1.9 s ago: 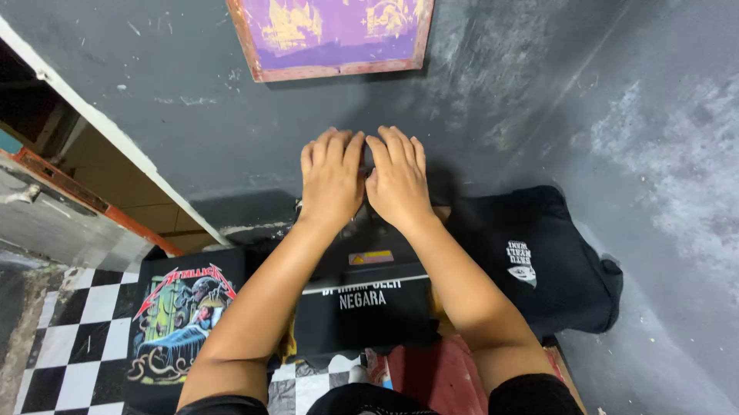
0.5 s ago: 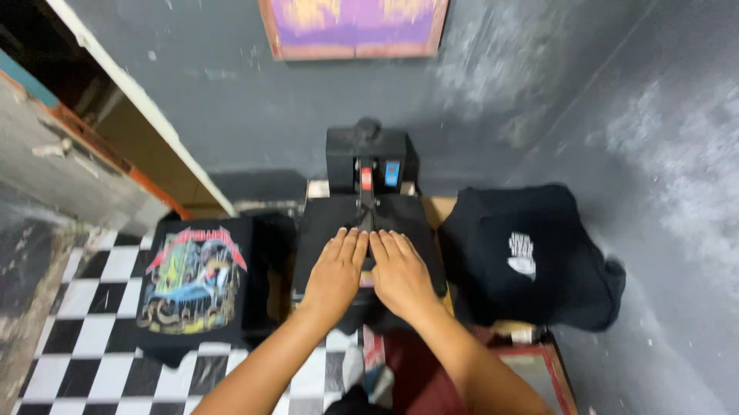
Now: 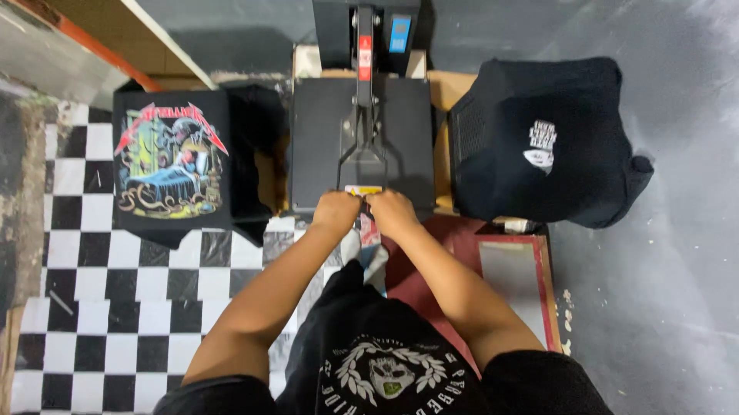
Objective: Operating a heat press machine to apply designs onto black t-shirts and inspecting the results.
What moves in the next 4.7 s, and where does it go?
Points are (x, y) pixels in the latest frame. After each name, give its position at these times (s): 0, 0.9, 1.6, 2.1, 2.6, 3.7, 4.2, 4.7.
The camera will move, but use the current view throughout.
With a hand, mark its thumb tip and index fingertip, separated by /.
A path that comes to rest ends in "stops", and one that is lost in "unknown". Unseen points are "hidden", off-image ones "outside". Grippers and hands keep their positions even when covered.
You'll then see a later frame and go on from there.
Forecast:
black heat press lid with lever handle: (363, 141) (357, 157) (350, 161) (353, 157) (354, 152) (352, 148) (352, 145) (346, 141)
left hand: (349, 207)/(350, 208) (343, 220)/(347, 219) (341, 223)/(342, 224) (341, 223)/(343, 222) (342, 213)/(344, 212) (339, 209)/(343, 208) (339, 210)/(345, 203) (339, 209)/(341, 198)
right hand: (379, 209)/(369, 205) (364, 220)/(361, 220) (359, 226)/(360, 226) (363, 223)/(360, 223) (359, 215)/(358, 215) (358, 211)/(354, 211) (357, 214)/(350, 205) (353, 207)/(345, 199)

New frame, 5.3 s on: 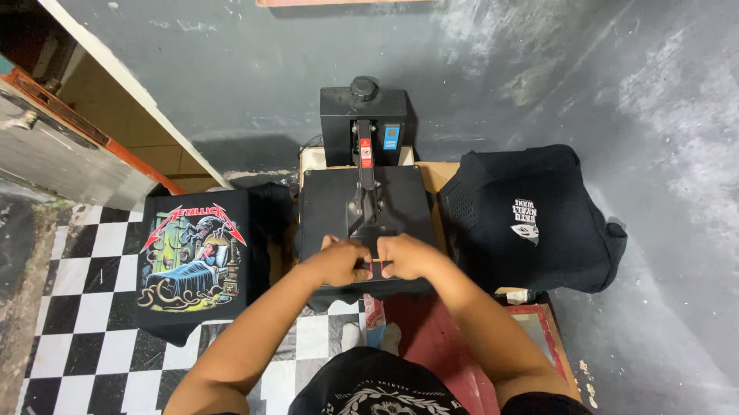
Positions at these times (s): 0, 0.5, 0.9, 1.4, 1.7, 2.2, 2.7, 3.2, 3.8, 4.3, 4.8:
black heat press lid with lever handle: (367, 219) (370, 184) (377, 173) (378, 174) (364, 169) stops
black t-shirt with red and white KABAR BURUK print: (352, 294) (352, 294) (352, 294) (352, 294) (352, 294) (352, 294) (352, 294) (362, 201) (379, 239) (396, 294) outside
left hand: (367, 279)/(367, 264) (369, 120)/(360, 102) (382, 73)/(373, 63) (387, 70)/(379, 60) (368, 76)/(349, 36) (322, 239)/(324, 232) (343, 278)/(333, 265) (315, 281)/(297, 250) (293, 275)/(285, 268) (294, 273)/(305, 271) (367, 335)/(372, 325)
right hand: (386, 276)/(386, 259) (399, 113)/(392, 104) (415, 68)/(417, 63) (422, 66)/(424, 61) (421, 82)/(435, 44) (405, 218)/(411, 198) (385, 274)/(393, 252) (402, 266)/(422, 247) (427, 266)/(429, 265) (418, 266)/(415, 267) (403, 272)/(395, 271)

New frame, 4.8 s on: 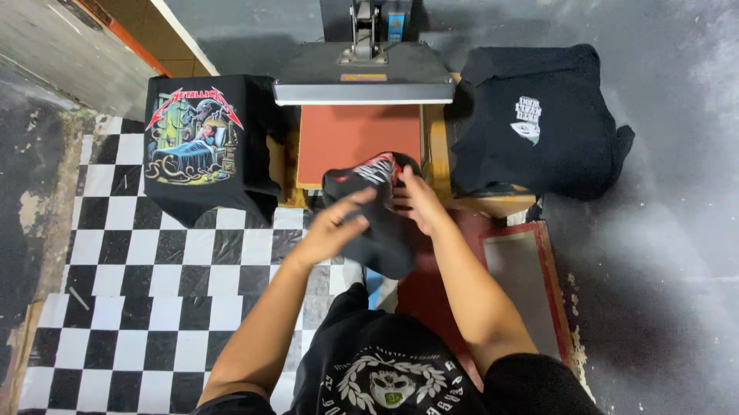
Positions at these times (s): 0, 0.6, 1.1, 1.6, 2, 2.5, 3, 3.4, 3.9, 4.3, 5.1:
black t-shirt with red and white KABAR BURUK print: (375, 205) (280, 346) (210, 338) (230, 317) (288, 331) (350, 347) (267, 401) outside outside (174, 395) (316, 341)
left hand: (363, 223)/(369, 214) (348, 264)/(349, 261) (300, 195)/(306, 183) (282, 201)/(287, 152) (274, 193)/(274, 186) (333, 226)/(340, 205) (315, 243)/(305, 234) (291, 253)/(283, 250) (277, 262)/(272, 250) (275, 244)/(281, 249) (297, 205)/(300, 214)
right hand: (405, 173)/(398, 177) (374, 207)/(356, 187) (337, 236)/(329, 213) (334, 233)/(333, 209) (349, 219)/(354, 214) (361, 241)/(352, 231) (344, 236)/(339, 225) (313, 248)/(316, 236) (299, 255)/(304, 250) (308, 254)/(314, 241) (360, 235)/(365, 217)

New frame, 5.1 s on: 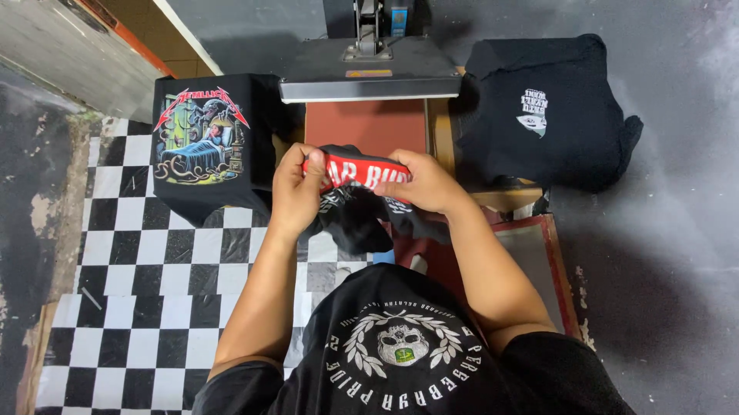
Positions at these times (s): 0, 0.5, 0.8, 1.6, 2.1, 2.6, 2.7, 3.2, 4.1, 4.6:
black t-shirt with red and white KABAR BURUK print: (360, 196) (352, 191) (338, 198) (320, 215) (369, 195) (401, 178) (412, 178) (416, 174) (359, 180) (329, 190)
left hand: (321, 152)/(323, 163) (302, 157)/(299, 168) (276, 156)/(275, 167) (296, 176)/(301, 184) (349, 152)/(347, 156) (390, 147)/(384, 147) (393, 138)/(390, 142) (400, 140)/(400, 143) (346, 164)/(342, 159) (323, 170)/(320, 161)
right hand: (378, 185)/(383, 170) (391, 160)/(392, 157) (374, 167)/(374, 165) (327, 197)/(330, 183) (388, 169)/(389, 165) (419, 150)/(421, 143) (424, 147)/(424, 141) (428, 144)/(429, 143) (375, 145)/(379, 146) (357, 152)/(358, 144)

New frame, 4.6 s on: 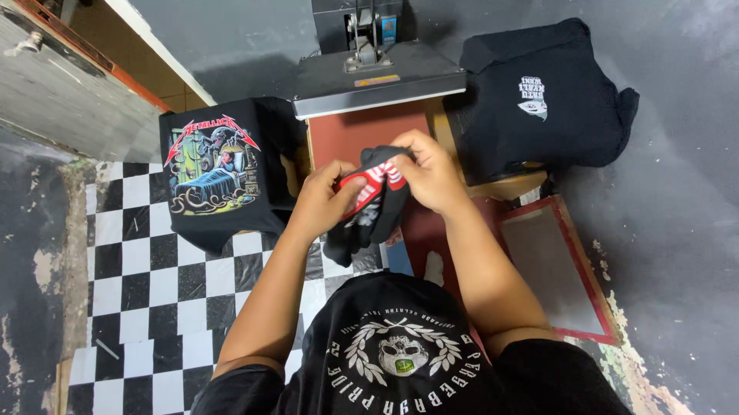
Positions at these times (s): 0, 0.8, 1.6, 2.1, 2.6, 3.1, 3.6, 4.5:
black t-shirt with red and white KABAR BURUK print: (369, 201) (360, 204) (430, 176) (446, 166) (435, 167) (388, 191) (344, 215) (340, 214)
left hand: (362, 182)/(356, 173) (357, 163)/(353, 170) (405, 149)/(399, 151) (398, 137)/(402, 148) (386, 143)/(382, 153) (331, 160)/(340, 167) (304, 177)/(303, 186) (289, 168)/(294, 181)
right hand: (392, 158)/(391, 150) (366, 173)/(367, 159) (437, 134)/(434, 131) (453, 126)/(451, 127) (449, 127)/(446, 125) (407, 149)/(405, 146) (368, 176)/(368, 175) (378, 179)/(380, 185)

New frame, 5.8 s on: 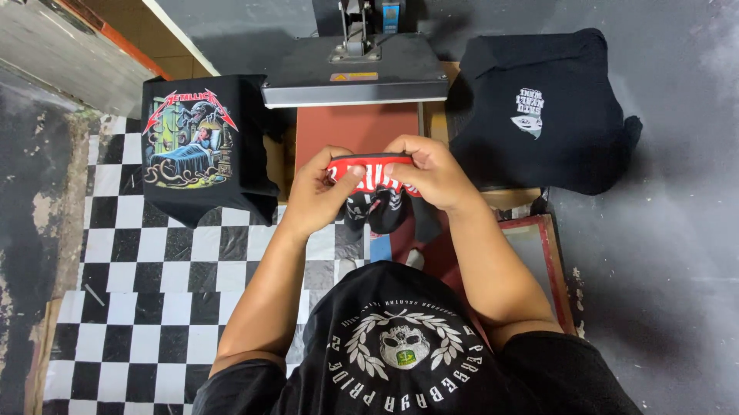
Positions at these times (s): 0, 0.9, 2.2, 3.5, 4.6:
black t-shirt with red and white KABAR BURUK print: (375, 191) (319, 210) (330, 188) (347, 182) (284, 192)
left hand: (358, 170)/(355, 165) (305, 181)/(307, 180) (299, 139)/(297, 149) (319, 144)/(324, 151) (265, 148)/(267, 151)
right hand: (386, 171)/(384, 165) (332, 182)/(332, 178) (360, 153)/(359, 156) (342, 156)/(345, 140) (295, 167)/(301, 159)

